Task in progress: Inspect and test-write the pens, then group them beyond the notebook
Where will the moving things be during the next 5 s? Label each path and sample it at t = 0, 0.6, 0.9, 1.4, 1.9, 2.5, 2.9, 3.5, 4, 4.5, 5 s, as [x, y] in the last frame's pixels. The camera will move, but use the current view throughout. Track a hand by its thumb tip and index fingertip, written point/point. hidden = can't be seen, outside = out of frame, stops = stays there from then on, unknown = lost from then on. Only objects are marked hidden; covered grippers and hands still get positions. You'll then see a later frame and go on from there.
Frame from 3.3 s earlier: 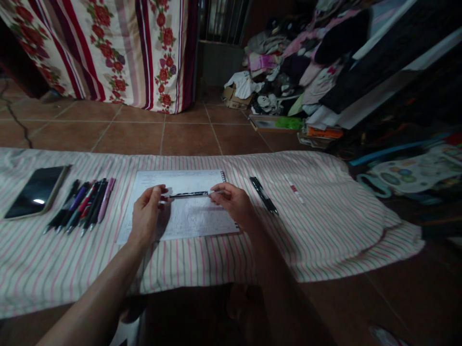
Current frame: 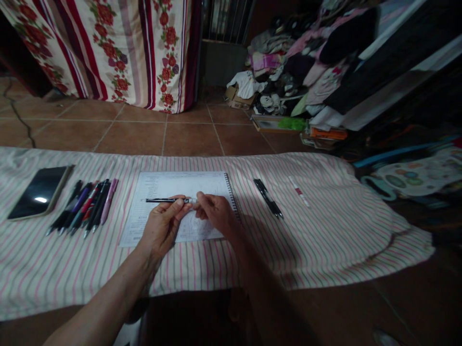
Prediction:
left hand: [182, 202]/[182, 200] [175, 199]/[176, 197] [177, 199]/[180, 195] [178, 200]/[179, 197] [174, 199]/[172, 196] [178, 199]/[178, 196] [176, 200]/[175, 194] [179, 199]/[177, 195] [174, 199]/[174, 193] stops
right hand: [198, 192]/[194, 211] [195, 199]/[192, 195] [197, 199]/[194, 199] [200, 189]/[192, 203] [192, 198]/[190, 195] [192, 194]/[192, 204] [195, 197]/[192, 194] [194, 195]/[193, 197] [187, 197]/[187, 191] [191, 193]/[191, 189] [191, 191]/[191, 191]

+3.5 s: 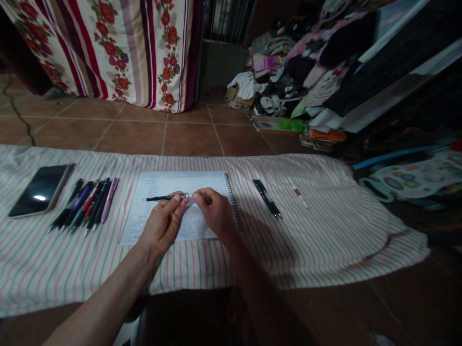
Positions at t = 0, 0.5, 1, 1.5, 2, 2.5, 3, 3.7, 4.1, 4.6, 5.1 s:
black and white patterned pen: [174, 197] [175, 194] [173, 196] [170, 196] [172, 195] [170, 195] [164, 194] [170, 192] [176, 191] [174, 190] [171, 189]
left hand: [179, 198]/[178, 194] [175, 198]/[175, 192] [176, 198]/[177, 190] [177, 197]/[178, 190] [178, 196]/[180, 191] [176, 197]/[176, 191] [172, 195]/[171, 190] [176, 194]/[175, 186] [183, 195]/[181, 186] [188, 191]/[184, 189] [188, 191]/[184, 189]
right hand: [195, 194]/[194, 197] [187, 196]/[188, 190] [191, 192]/[191, 188] [192, 191]/[191, 190] [193, 192]/[192, 189] [190, 193]/[190, 191] [185, 194]/[184, 191] [190, 194]/[188, 190] [195, 191]/[194, 187] [197, 192]/[197, 192] [197, 192]/[196, 188]

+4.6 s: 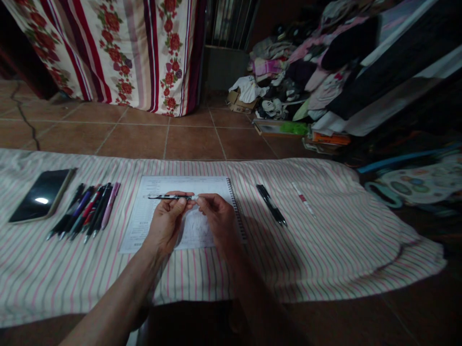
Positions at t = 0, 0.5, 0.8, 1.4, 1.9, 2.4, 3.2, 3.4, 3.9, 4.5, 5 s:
black and white patterned pen: [175, 197] [172, 195] [183, 199] [223, 185] [214, 185] [221, 184] [215, 185] stops
left hand: [190, 198]/[185, 195] [189, 198]/[185, 196] [191, 202]/[191, 200] [192, 219]/[197, 209] stops
right hand: [198, 198]/[198, 199] [199, 198]/[197, 194] [191, 205]/[189, 194] [206, 180]/[209, 178] [201, 181]/[202, 179] [208, 179]/[209, 177] [201, 181]/[200, 179] [202, 180]/[200, 178] [203, 180]/[201, 180] stops

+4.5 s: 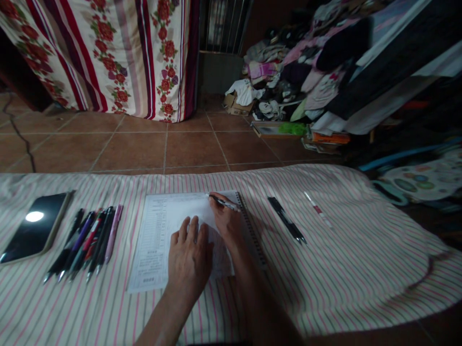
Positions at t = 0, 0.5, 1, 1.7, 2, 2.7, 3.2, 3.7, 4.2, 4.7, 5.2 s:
black and white patterned pen: [224, 203] [228, 203] [226, 202] [254, 198] [259, 201] [352, 225] [335, 211] [324, 208] [324, 213] [326, 217] [329, 223]
left hand: [205, 241]/[206, 226] [205, 242]/[206, 227] [205, 242]/[206, 227] [205, 243]/[206, 229] [208, 243]/[206, 228] [210, 245]/[207, 230] [209, 243]/[206, 229] [209, 244]/[205, 228] [208, 245]/[205, 229] [207, 244]/[205, 230] [153, 233]/[155, 221]
right hand: [212, 198]/[209, 195] [215, 197]/[211, 196] [212, 198]/[209, 197] [236, 196]/[231, 199] [243, 201]/[242, 197] [348, 232]/[335, 226] [343, 223]/[336, 218] [328, 214]/[324, 213] [329, 216]/[323, 213] [306, 207]/[299, 199] [233, 245]/[225, 233]

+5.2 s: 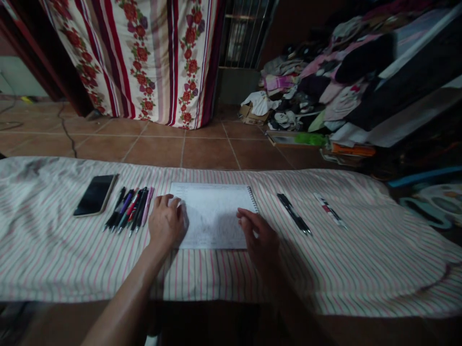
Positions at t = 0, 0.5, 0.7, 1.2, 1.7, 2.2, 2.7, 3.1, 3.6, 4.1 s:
slim dark pen: [136, 213] hidden hidden hidden hidden [137, 199] [154, 187] [150, 199] [151, 205] [151, 205]
left hand: [180, 206]/[181, 200] [134, 207]/[137, 203] [138, 208]/[140, 206] [142, 209]/[141, 212] [142, 212]/[137, 217] [142, 208]/[136, 212] [153, 194]/[152, 199] [145, 207]/[140, 209] stops
right hand: [244, 219]/[238, 211] [227, 218]/[218, 211] [224, 215]/[216, 209] [226, 213]/[218, 207] [227, 213]/[219, 207] stops

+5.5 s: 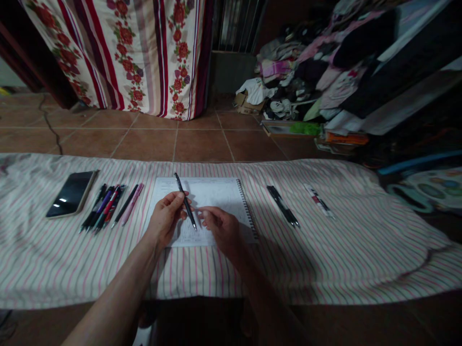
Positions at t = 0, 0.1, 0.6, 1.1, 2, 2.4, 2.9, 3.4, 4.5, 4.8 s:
left hand: [188, 194]/[188, 195] [191, 194]/[191, 196] [190, 195]/[188, 194] [198, 205]/[198, 202] [206, 206]/[202, 199] [210, 206]/[207, 200] [208, 201]/[204, 200] stops
right hand: [205, 213]/[198, 211] [202, 214]/[194, 219] [209, 209]/[206, 205] [213, 205]/[212, 200] [218, 201]/[217, 198] [222, 199]/[220, 201] [218, 200]/[216, 196] [221, 198]/[220, 202] stops

